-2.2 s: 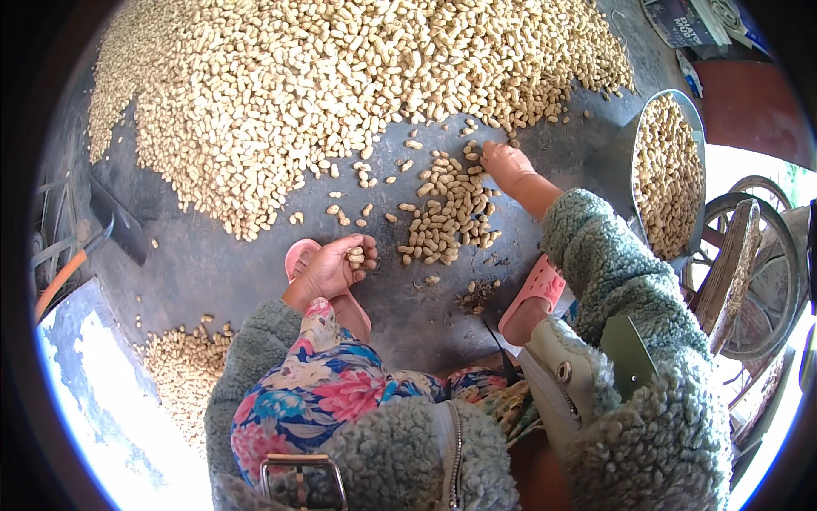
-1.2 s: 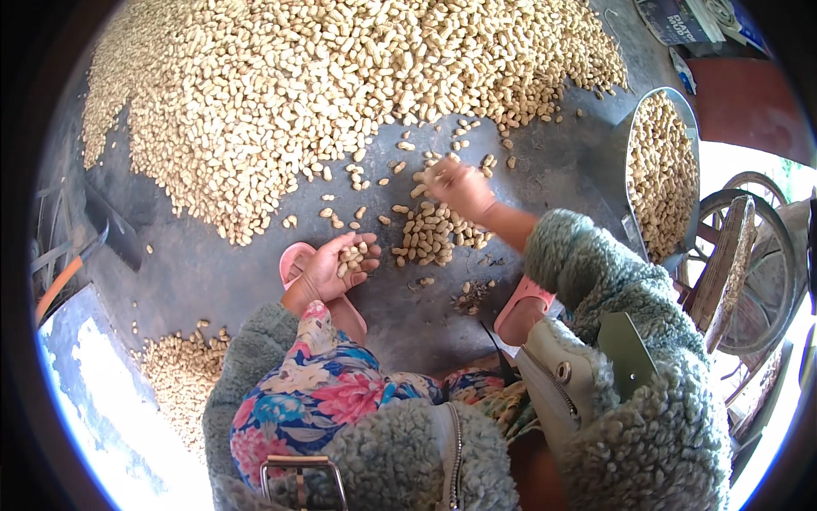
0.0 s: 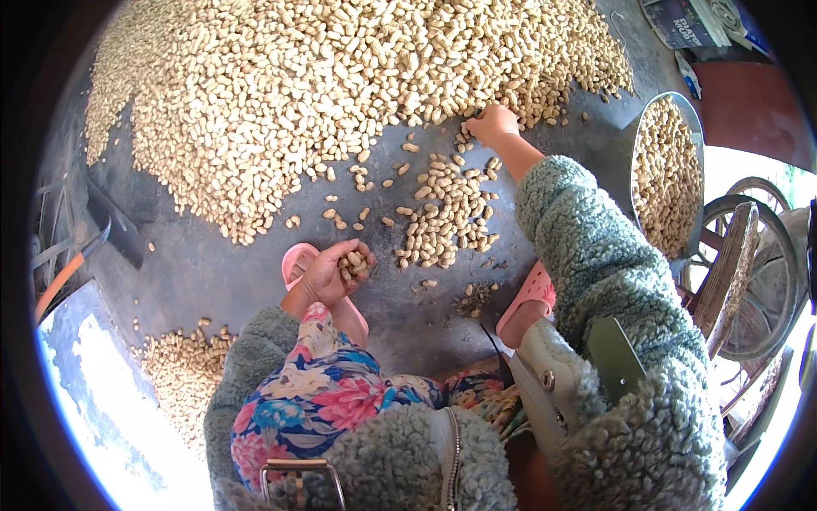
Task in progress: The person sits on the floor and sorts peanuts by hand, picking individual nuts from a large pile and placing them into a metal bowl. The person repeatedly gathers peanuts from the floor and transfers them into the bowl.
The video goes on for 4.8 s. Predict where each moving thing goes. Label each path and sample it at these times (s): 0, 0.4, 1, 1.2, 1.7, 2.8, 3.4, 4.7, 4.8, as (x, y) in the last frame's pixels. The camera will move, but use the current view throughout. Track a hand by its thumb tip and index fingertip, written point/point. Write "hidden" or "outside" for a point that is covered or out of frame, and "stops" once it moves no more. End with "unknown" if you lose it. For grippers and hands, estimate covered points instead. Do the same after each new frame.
left hand: (353, 238)/(363, 251) (347, 231)/(370, 239) (234, 404)/(229, 400) (264, 331)/(256, 331) (346, 255)/(353, 260) (340, 252)/(348, 255) (348, 245)/(364, 251) (364, 250)/(384, 259) (365, 245)/(387, 255)
right hand: (469, 121)/(480, 126) (391, 201)/(393, 190) (475, 123)/(482, 113) (484, 122)/(489, 113) (493, 120)/(498, 121) (464, 124)/(471, 121) (437, 158)/(440, 157) (436, 204)/(445, 201) (411, 223)/(418, 216)

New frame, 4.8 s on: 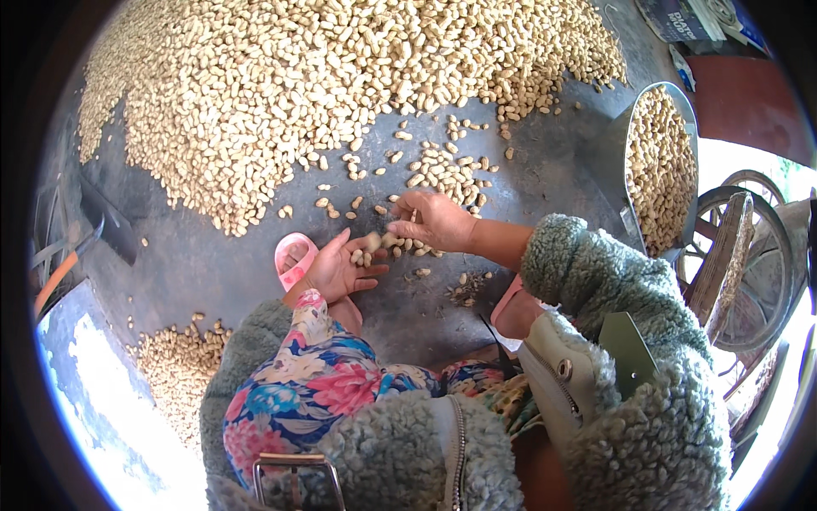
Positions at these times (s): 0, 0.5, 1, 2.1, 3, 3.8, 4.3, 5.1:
handful of peanuts: (363, 254) (346, 268) (349, 269) (352, 268) (349, 268) (356, 263) hidden hidden
left hand: (358, 234)/(380, 244) (354, 245)/(361, 259) (354, 245)/(364, 258) (356, 247)/(372, 254) (353, 247)/(360, 259) (351, 240)/(370, 249) (250, 351)/(244, 363) (348, 246)/(340, 255)
right hand: (405, 210)/(412, 204) (464, 144)/(470, 140) (431, 170)/(433, 167) (439, 169)/(436, 163) (451, 147)/(454, 139) (387, 232)/(393, 220) (469, 177)/(467, 166) (455, 177)/(460, 174)

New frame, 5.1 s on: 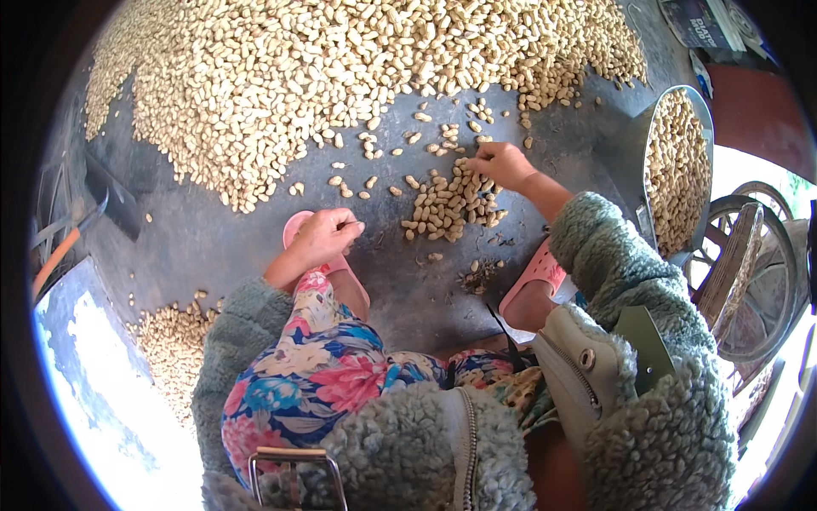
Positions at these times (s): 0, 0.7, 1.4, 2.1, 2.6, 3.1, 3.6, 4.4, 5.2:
left hand: (362, 225)/(353, 234) (379, 228)/(388, 237) (365, 220)/(368, 237) (370, 229)/(381, 240) (360, 219)/(379, 233) (245, 340)/(241, 342) (328, 228)/(324, 244) (368, 231)/(376, 246) (372, 231)/(380, 244)
right hand: (474, 163)/(480, 160) (475, 161)/(476, 156) (483, 147)/(481, 140) (525, 126)/(531, 120) (414, 208)/(416, 202) (507, 157)/(508, 146) (483, 177)/(477, 169) (458, 133)/(455, 129) (466, 167)/(474, 160)

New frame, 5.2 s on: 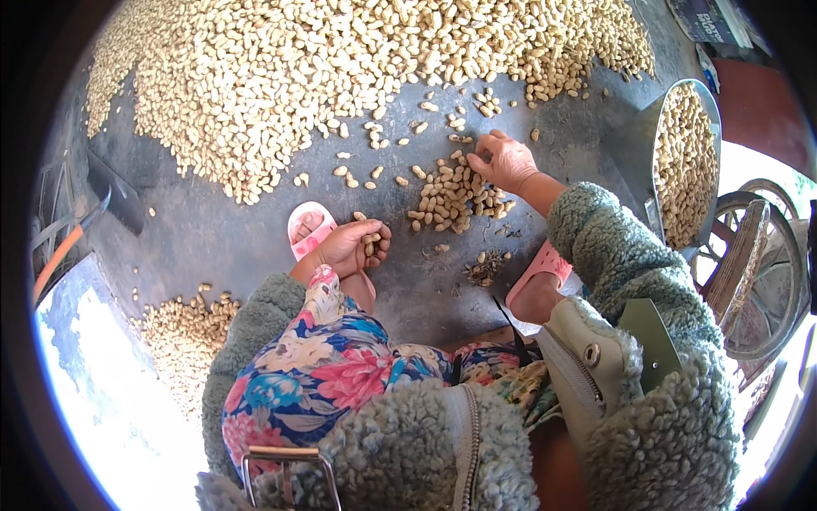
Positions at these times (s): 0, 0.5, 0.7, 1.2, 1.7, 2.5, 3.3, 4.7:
left hand: (377, 222)/(385, 236) (377, 222)/(386, 235) (377, 222)/(386, 236) (378, 223)/(387, 235) (377, 222)/(387, 234) (379, 223)/(388, 235) (373, 224)/(385, 241) (394, 284)/(394, 279)
right hand: (472, 158)/(480, 150) (472, 139)/(475, 132) (472, 168)/(475, 164) (455, 177)/(457, 169) (443, 177)/(441, 167) (440, 188)/(439, 184) (405, 226)/(406, 215) (489, 164)/(494, 165)

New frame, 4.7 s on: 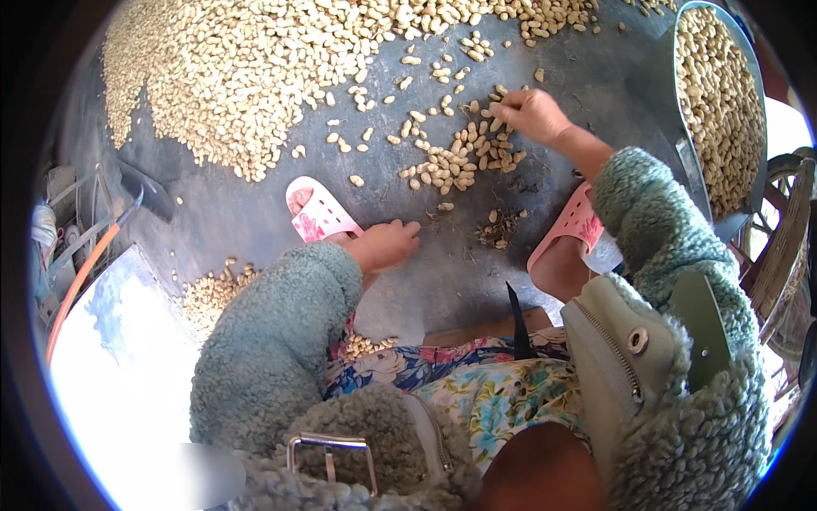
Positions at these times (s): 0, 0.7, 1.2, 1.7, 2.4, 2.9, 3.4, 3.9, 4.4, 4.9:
handful of peanuts: hidden hidden hidden hidden (409, 161) (417, 165) (370, 161) (398, 171) (399, 176) (400, 182)
left hand: (405, 249)/(406, 244) (466, 164)/(468, 189) (498, 227)/(496, 244) (421, 157)/(416, 154) (407, 145)/(410, 151) (424, 160)/(421, 155) (362, 141)/(372, 147) (408, 165)/(402, 166) (429, 166)/(423, 161) (393, 147)/(418, 153)
right hand: (490, 113)/(499, 115) (471, 162)/(474, 167) (507, 153)/(512, 151) (506, 120)/(512, 131) (481, 117)/(490, 129) (480, 124)/(476, 137) (459, 159)/(462, 149) (446, 163)/(457, 153) (445, 160)/(453, 158) (418, 166)/(423, 153)

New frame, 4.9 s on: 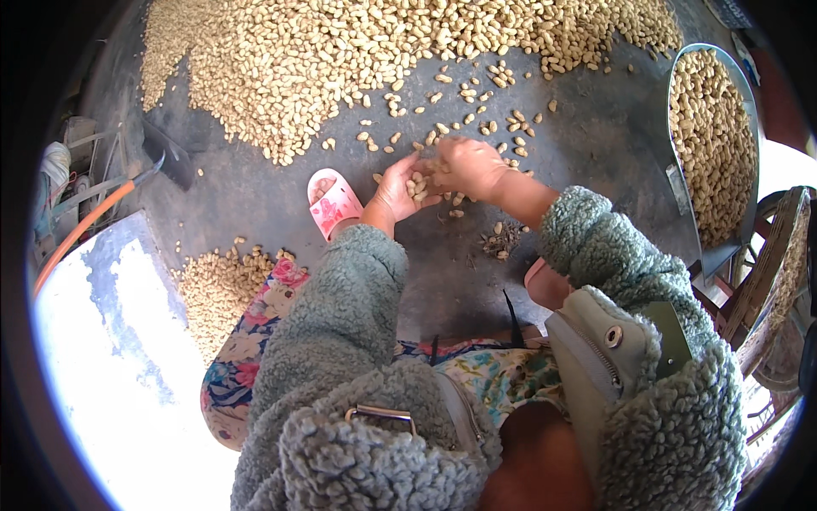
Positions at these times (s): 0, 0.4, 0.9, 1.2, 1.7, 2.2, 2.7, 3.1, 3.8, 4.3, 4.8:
handful of peanuts: (417, 187) (385, 191) hidden hidden hidden hidden hidden hidden hidden hidden hidden
left hand: (416, 154)/(437, 163) (394, 179)/(400, 193) (298, 220)/(296, 214) (371, 188)/(374, 179) (441, 205)/(442, 205) (454, 186)/(452, 193) (467, 199)/(462, 194) (456, 169)/(450, 174) (462, 161)/(461, 165) (475, 163)/(469, 173) (494, 185)/(483, 183)
right hand: (437, 172)/(442, 162) (437, 154)/(440, 149) (441, 181)/(438, 179) (470, 165)/(475, 165) (488, 182)/(489, 178) (496, 172)/(496, 174) (505, 152)/(506, 160) (498, 170)/(490, 161) (525, 144)/(523, 156) (534, 135)/(533, 142) (517, 143)/(520, 138)

